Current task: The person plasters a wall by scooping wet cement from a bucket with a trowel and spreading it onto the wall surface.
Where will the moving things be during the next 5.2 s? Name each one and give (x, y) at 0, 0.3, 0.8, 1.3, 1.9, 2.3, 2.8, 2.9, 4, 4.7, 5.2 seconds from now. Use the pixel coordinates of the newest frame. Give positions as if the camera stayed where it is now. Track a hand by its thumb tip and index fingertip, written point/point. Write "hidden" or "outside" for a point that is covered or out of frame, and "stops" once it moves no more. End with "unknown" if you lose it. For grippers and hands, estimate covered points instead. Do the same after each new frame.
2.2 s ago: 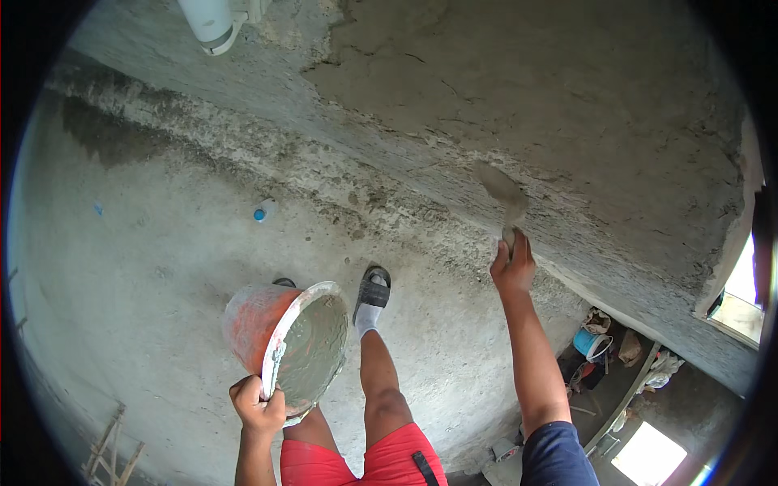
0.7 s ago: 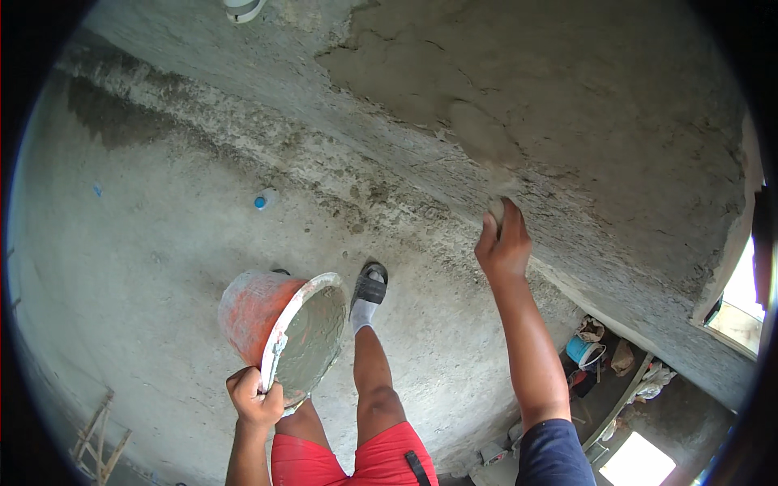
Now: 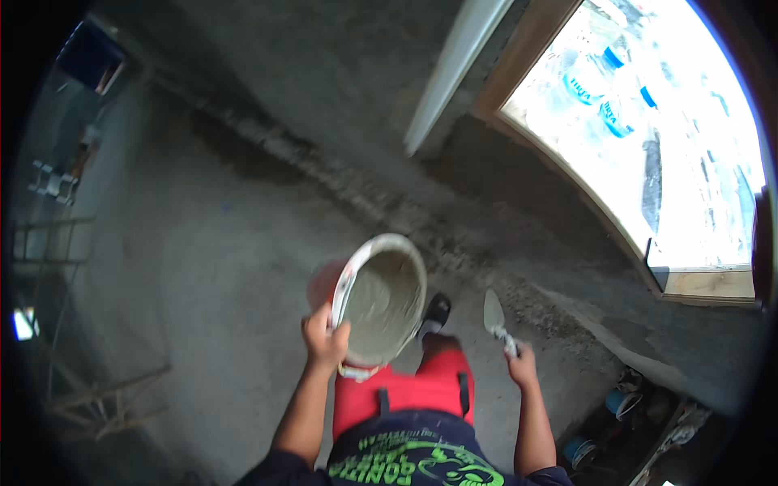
orange cement-coated bucket: (374, 301) (383, 289) (417, 303) (425, 301) (425, 311) (404, 278) (386, 273) (384, 276) (376, 297) (383, 308) (380, 305)
cement trowel: (497, 323) (448, 302) (411, 281) (402, 290) (380, 319) (422, 310) (432, 314) (446, 306) (493, 236) (489, 207) (499, 203)
left hand: (342, 321)/(331, 327) (333, 315)/(307, 326) (325, 323)/(289, 334) (338, 324)/(294, 338) (347, 329)/(303, 336) (332, 279)/(295, 294) (361, 294)/(342, 304) (364, 299)/(348, 307) (359, 319)/(353, 322) (369, 327)/(360, 331) (365, 328)/(360, 331)
right hand: (505, 350)/(510, 345) (491, 341)/(495, 318) (444, 309)/(448, 292) (443, 312)/(445, 310) (430, 307)/(424, 293) (476, 327)/(458, 324) (438, 343)/(444, 327) (441, 334)/(448, 319) (486, 260)/(491, 253) (485, 235)/(494, 229) (492, 238)/(500, 230)

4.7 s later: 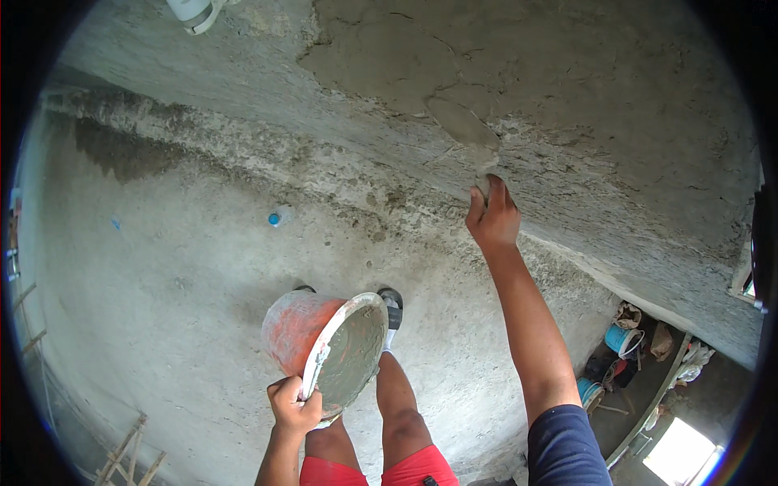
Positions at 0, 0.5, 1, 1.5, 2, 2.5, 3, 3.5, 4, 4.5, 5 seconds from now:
orange cement-coated bucket: (326, 349) (320, 346) (322, 351) (323, 355) (286, 441) hidden hidden hidden (277, 443) (331, 290) (337, 330)
cement trowel: (474, 142) (495, 135) (464, 157) (488, 230) (469, 345) outside hidden outside (391, 413) (441, 206) (477, 182)
left hand: (314, 387)/(302, 399) (307, 390)/(302, 398) (306, 393)/(300, 401) (306, 398)/(300, 407) (255, 476)/outside unknown
right hand: (473, 192)/(487, 179) (491, 199)/(502, 182) (468, 216)/(483, 199) (488, 266)/(500, 262) (472, 379)/(488, 366) outside unknown

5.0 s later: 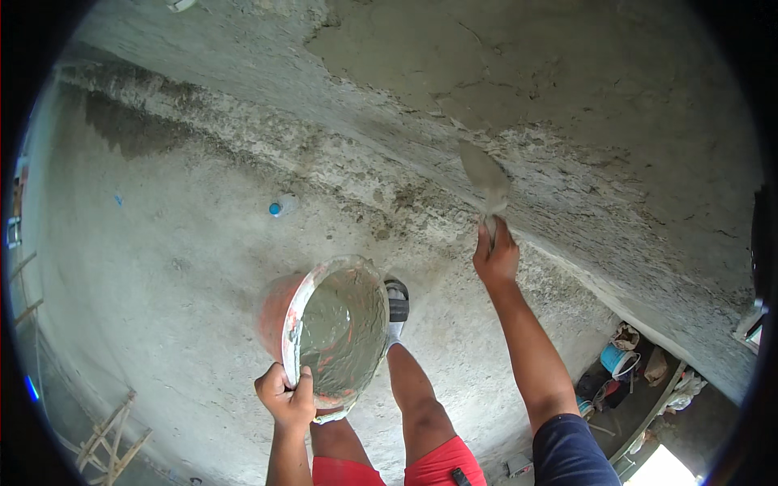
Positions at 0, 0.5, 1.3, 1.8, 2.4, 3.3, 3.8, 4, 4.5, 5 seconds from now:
orange cement-coated bucket: (327, 333) (320, 334) (310, 342) (308, 376) hidden hidden outside (229, 403) (329, 337) (312, 332)
cement trowel: (489, 190) (451, 149) (509, 195) (555, 271) outside hidden (372, 479) (409, 366) (442, 175) (452, 187)
left hand: (306, 371)/(289, 389) (301, 376)/(287, 394) (295, 384)/(281, 400) (282, 414)/(265, 433) unknown
right hand: (482, 229)/(495, 215) (462, 200)/(472, 185) (497, 243)/(514, 225) (544, 303)/(550, 305) outside unknown

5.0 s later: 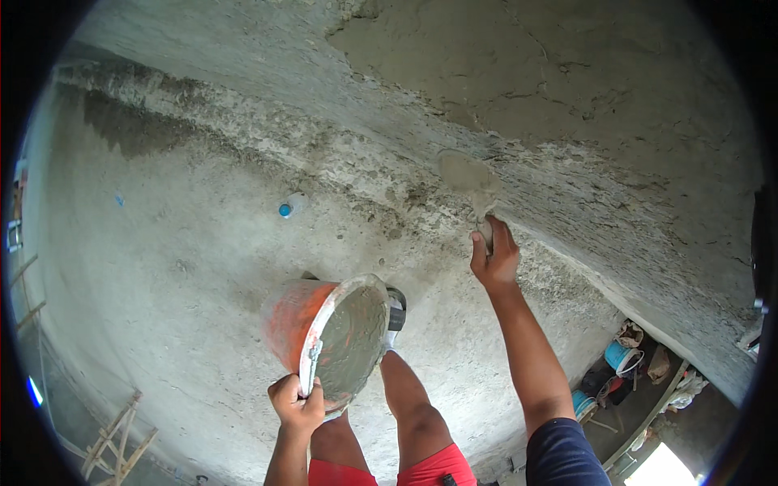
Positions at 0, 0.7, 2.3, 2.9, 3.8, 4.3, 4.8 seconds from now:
cement trowel: (474, 190) (503, 146) (566, 475) hidden hidden hidden hidden
right hand: (475, 232)/(487, 215) (500, 205)/(517, 192) outside/(565, 481) unknown

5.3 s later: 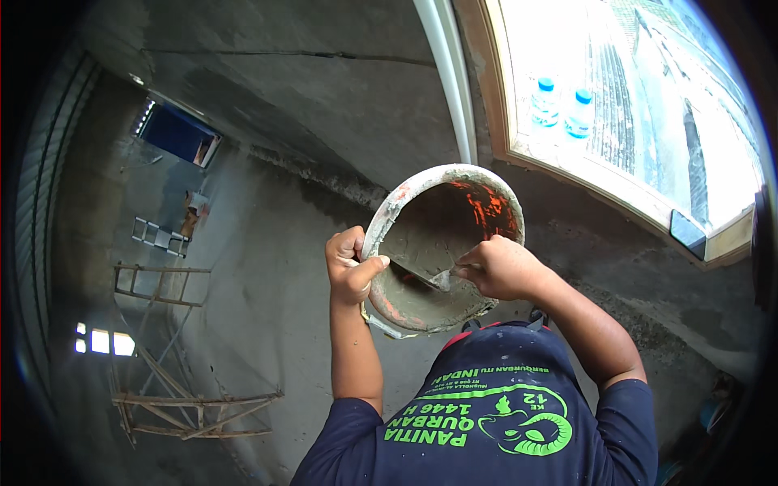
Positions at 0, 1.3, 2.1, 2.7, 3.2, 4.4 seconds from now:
orange cement-coated bucket: (444, 249) (447, 270) (427, 314) (426, 317) (424, 320) (417, 307)
cement trowel: (429, 279) (534, 287) (585, 242) (581, 241) (597, 249) (606, 266)
left hand: (381, 261)/(355, 263) (415, 271)/(396, 285) (391, 327)/(380, 343) (389, 337)/(379, 355) (387, 335)/(376, 351) (376, 323)/(368, 331)
right hand: (469, 274)/(466, 270) (538, 319)/(551, 304) (585, 265)/(592, 261) (588, 262)/(591, 257) (602, 272)/(608, 265) (609, 289)/(615, 285)

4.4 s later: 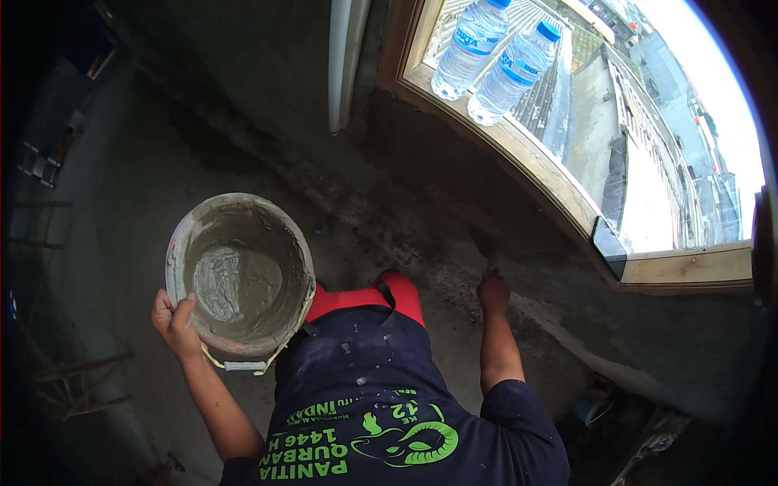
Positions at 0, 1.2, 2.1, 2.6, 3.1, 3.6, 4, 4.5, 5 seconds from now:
orange cement-coated bucket: (241, 276) (245, 260) (234, 283) (265, 330) (270, 317) (219, 295) (220, 293) (212, 297) (206, 300)
cement trowel: (486, 252) (435, 357) (384, 287) (307, 343) (253, 309) (219, 301) (238, 269) (222, 300) (217, 314)
left hand: (188, 296)/(179, 306) (209, 259)/(188, 268) (194, 300)/(176, 318) (215, 359)/(193, 381) (196, 339)/(164, 347) (152, 317)/(125, 324) (156, 311)/(127, 320) (157, 315)/(130, 324) (155, 310)/(128, 312)
right hand: (487, 276)/(494, 273) (427, 377)/(424, 384) (416, 326)/(426, 308) (371, 360)/(366, 336) (295, 337)/(298, 308) (270, 324)/(278, 316) (277, 299)/(289, 289) (267, 320)/(278, 318) (259, 312)/(269, 310)

